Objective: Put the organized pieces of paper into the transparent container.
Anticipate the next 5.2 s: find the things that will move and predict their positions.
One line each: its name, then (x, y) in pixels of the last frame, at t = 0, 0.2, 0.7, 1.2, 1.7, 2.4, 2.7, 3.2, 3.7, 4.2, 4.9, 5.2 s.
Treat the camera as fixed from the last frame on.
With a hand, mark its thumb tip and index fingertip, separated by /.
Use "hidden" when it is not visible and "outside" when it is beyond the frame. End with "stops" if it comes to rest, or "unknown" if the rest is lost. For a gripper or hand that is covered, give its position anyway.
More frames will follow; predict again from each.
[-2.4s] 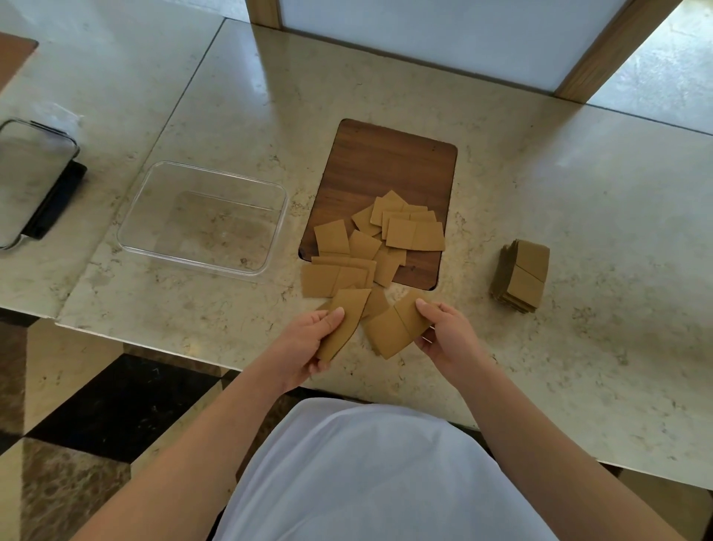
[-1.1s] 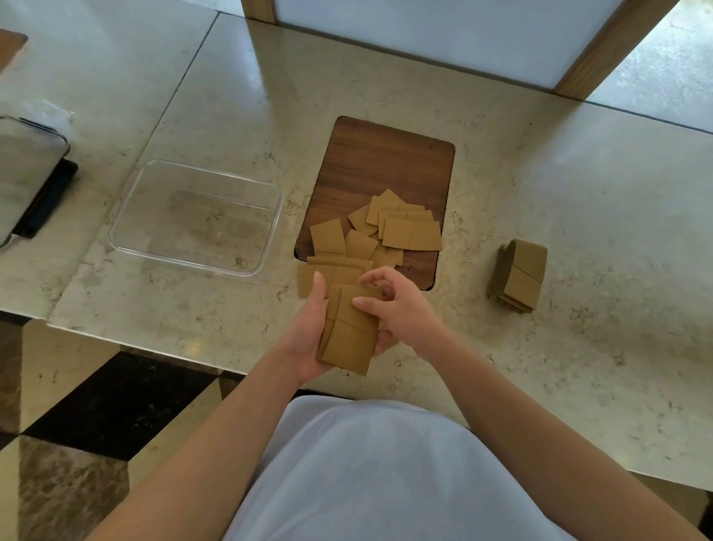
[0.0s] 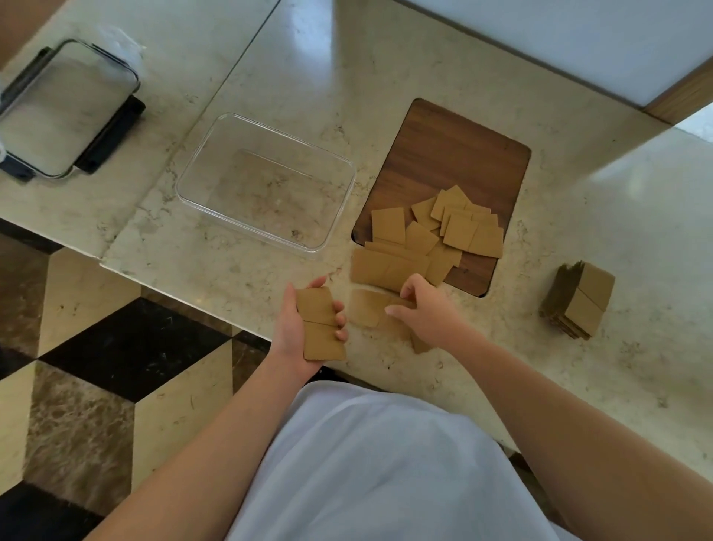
stack of brown paper sleeves: (320, 323) (334, 328) (380, 330) (363, 321) (378, 329) (378, 307) (384, 298) (364, 303) (365, 310) (382, 322) (372, 307) (369, 306)
brown paper sleeve: (420, 338) (420, 338) (420, 338) (440, 312) (478, 295) (454, 272) hidden hidden hidden hidden hidden hidden
brown paper sleeve: (382, 270) (382, 270) (382, 270) (382, 270) (382, 270) (382, 270) (382, 270) (381, 266) (403, 277) (407, 290) hidden hidden
brown paper sleeve: (398, 252) (398, 252) (398, 252) (398, 252) (398, 252) (398, 252) (398, 252) (398, 252) (398, 252) (398, 252) (413, 257) (402, 265)
left hand: (297, 282)/(331, 282) (329, 282)/(341, 289) (392, 291)/(403, 292) (364, 288)/(369, 280) (394, 298)/(398, 299) (373, 263)/(386, 269) (407, 271)/(406, 262) (335, 253)/(378, 262) (372, 264)/(381, 279) (374, 264)/(411, 285) (357, 258)/(382, 268) (373, 260)/(379, 267)
right hand: (387, 307)/(403, 300) (402, 289)/(406, 289) (404, 311)/(398, 338) (413, 318)/(443, 316) (454, 304)/(466, 323) (432, 290)/(445, 307) (395, 307)/(395, 298) (397, 281)/(409, 259) (419, 276)/(424, 276) (426, 283)/(430, 296) (406, 271)/(431, 264) (414, 264)/(420, 266)

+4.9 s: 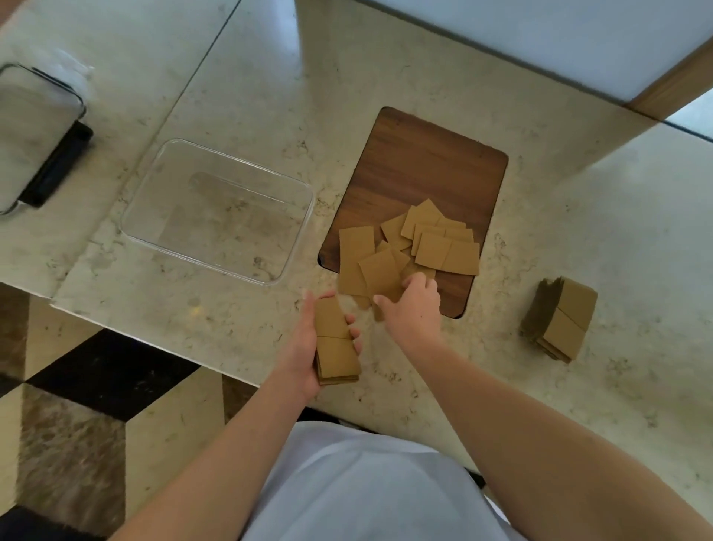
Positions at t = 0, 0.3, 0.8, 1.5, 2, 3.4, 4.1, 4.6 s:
stack of brown paper sleeves: (334, 340) (332, 339) (343, 323) (325, 318) (329, 323) (342, 325) (342, 320) (352, 323)
brown paper sleeve: (382, 279) (365, 293) (343, 321) hidden hidden hidden hidden hidden
brown paper sleeve: (355, 257) (355, 257) (355, 257) (351, 250) (345, 276) hidden hidden hidden
brown paper sleeve: (388, 259) (388, 259) (388, 259) (388, 259) (388, 259) (379, 299) hidden hidden
brown paper sleeve: hidden hidden hidden hidden hidden (376, 258) (386, 271) (386, 302)
left hand: (315, 290)/(345, 296) (332, 291)/(342, 294) (354, 309)/(350, 276) (317, 275)/(340, 274) (331, 267)/(351, 277) (339, 268)/(360, 283) (337, 264)/(357, 278) (358, 278)/(360, 280)
right hand: (375, 295)/(401, 285) (378, 290)/(383, 294) (356, 315)/(371, 325) (345, 263)/(372, 248) (365, 262)/(365, 272) (405, 274)/(403, 271) (391, 289)/(415, 271) (395, 300)/(393, 287)

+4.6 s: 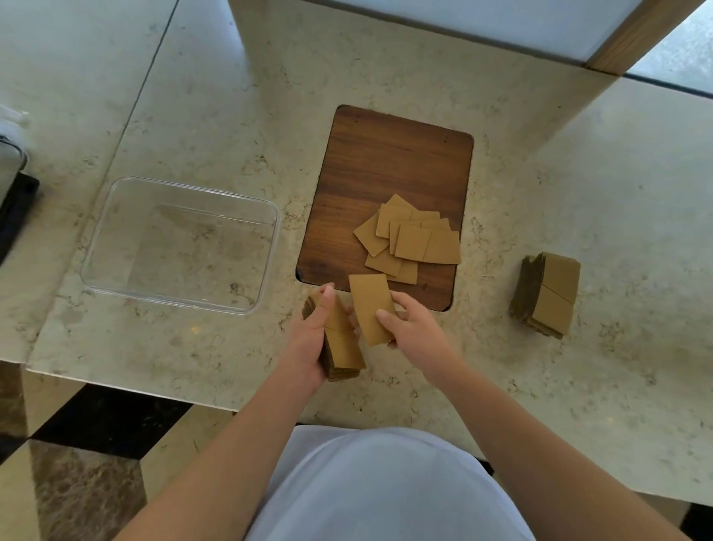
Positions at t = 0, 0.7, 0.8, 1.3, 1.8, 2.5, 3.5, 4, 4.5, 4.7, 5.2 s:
stack of brown paper sleeves: (340, 337) (349, 335) (354, 337) (370, 361) (344, 309) (385, 314) (374, 278) (363, 268) (378, 283) (391, 281) (371, 272)
brown paper sleeve: hidden (399, 305) (396, 306) (381, 347) hidden hidden hidden hidden hidden hidden hidden
brown paper sleeve: (428, 245) (428, 245) (428, 245) (428, 245) (417, 243) (431, 270) (374, 268) hidden hidden hidden hidden
brown paper sleeve: hidden hidden hidden hidden hidden (427, 229) (427, 229) (420, 236) (408, 249) (392, 276) hidden
brown paper sleeve: hidden hidden hidden hidden hidden (420, 192) (420, 192) (420, 192) (420, 192) (420, 192) (410, 216)
left hand: (338, 291)/(342, 290) (363, 307)/(354, 287) (357, 288)/(367, 291) (394, 320)/(411, 335) (348, 258)/(354, 267) (394, 265)/(397, 272) (380, 246)/(382, 226) (332, 218)/(370, 222) (376, 228)/(396, 239) (414, 262)/(408, 247) (355, 218)/(376, 228)
right hand: (380, 305)/(376, 292) (398, 308)/(406, 294) (411, 302)/(403, 287) (356, 342)/(355, 304) (413, 262)/(426, 226) (441, 252)/(443, 251) (426, 251)/(412, 303) (424, 234)/(453, 233) (425, 212)/(421, 206) (383, 237)/(393, 228) (409, 240)/(428, 212)

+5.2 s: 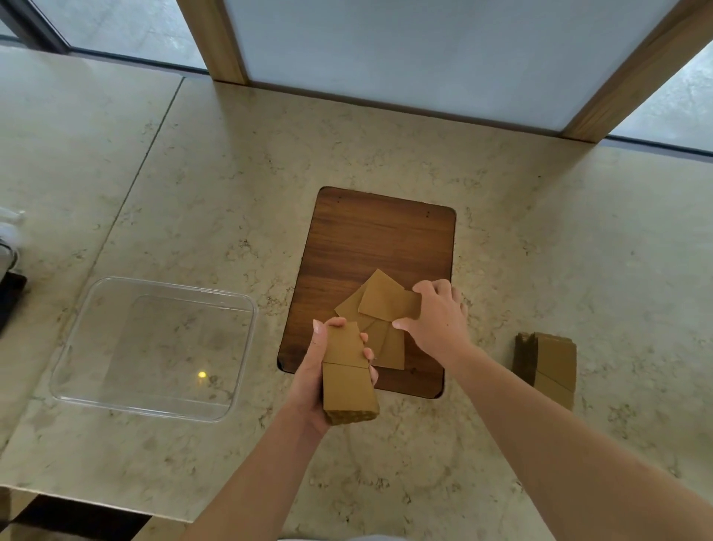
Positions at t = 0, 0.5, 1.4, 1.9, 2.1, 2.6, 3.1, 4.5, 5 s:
stack of brown paper sleeves: (348, 373) (350, 382) (358, 422) (345, 379) (332, 379) (345, 390) (345, 385) (328, 405) (351, 427)
brown paper sleeve: (390, 302) (396, 319) (399, 452) (343, 372) hidden hidden hidden hidden hidden
brown paper sleeve: (362, 294) (362, 294) (362, 294) (358, 301) (349, 300) (375, 295) (370, 379) hidden hidden
brown paper sleeve: hidden hidden (355, 330) (355, 330) (355, 330) (355, 330) (355, 330) (362, 370) (353, 431)
left hand: (328, 318)/(352, 322) (338, 328)/(355, 327) (373, 361)/(401, 381) (360, 365)/(360, 325) (344, 368)/(338, 327) (352, 354)/(350, 336) (371, 351)/(366, 342) (315, 343)/(350, 351) (362, 374)/(385, 377)
right hand: (393, 320)/(413, 289) (407, 318)/(411, 325) (394, 418)/(388, 410) (373, 306)/(373, 278) (361, 311)/(357, 273) (389, 288)/(380, 294) (361, 383)/(334, 411) (359, 327)/(351, 323) (339, 369)/(335, 362)

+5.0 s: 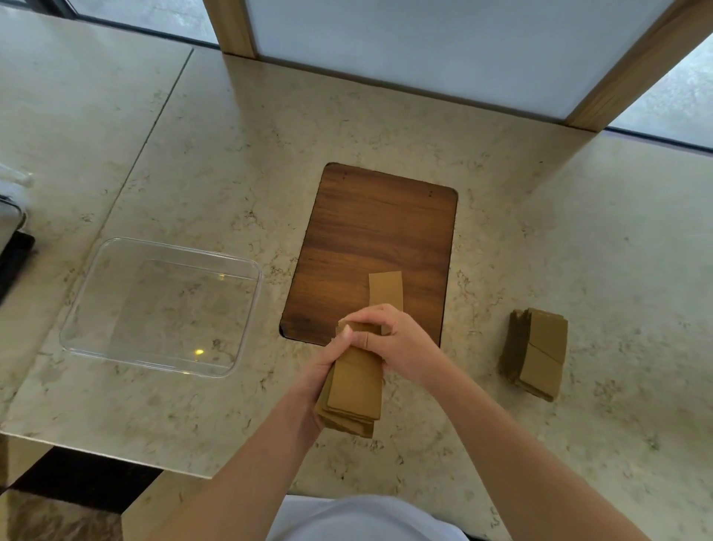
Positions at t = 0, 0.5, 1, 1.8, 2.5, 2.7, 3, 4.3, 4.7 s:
stack of brown paper sleeves: (352, 383) (338, 353) (344, 353) (563, 355) (548, 348) (541, 344) (559, 349) (545, 360) (520, 369)
brown paper sleeve: (387, 292) (385, 301) (390, 307) hidden hidden hidden hidden hidden hidden
left hand: (365, 333)/(385, 340) (350, 322)/(355, 307) (343, 307)/(358, 307) (567, 324)/(545, 334) (533, 301)/(552, 332) (534, 304)/(540, 329) (573, 307)/(547, 322) (542, 357)/(535, 331) (509, 396)/(514, 322)
right hand: (342, 329)/(338, 322) (378, 294)/(413, 274) (393, 285)/(384, 290) (569, 345)/(562, 340) (566, 328)/(557, 326) (562, 323)/(554, 320) (621, 341)/(604, 346) (561, 374)/(550, 380) (508, 412)/(546, 364)

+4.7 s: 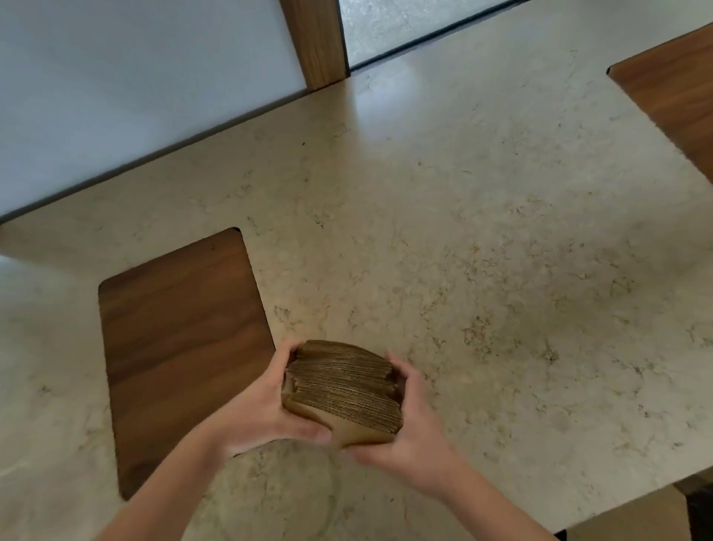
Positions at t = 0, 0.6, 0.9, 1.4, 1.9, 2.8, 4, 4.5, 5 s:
stack of brown paper sleeves: (342, 392) (310, 456) (312, 457) (316, 461) (315, 476) (304, 470) outside outside outside
left hand: (330, 439)/(319, 341) (324, 509)/(260, 424) (327, 505)/(264, 426) (327, 509)/(263, 435) (325, 515)/(255, 439) (321, 525)/(263, 453) outside outside outside
right hand: (336, 458)/(384, 355) (328, 495)/(327, 376) (323, 500)/(324, 386) (330, 511)/(330, 391) (333, 508)/(333, 405) (325, 524)/(317, 399) outside/(93, 520) outside outside

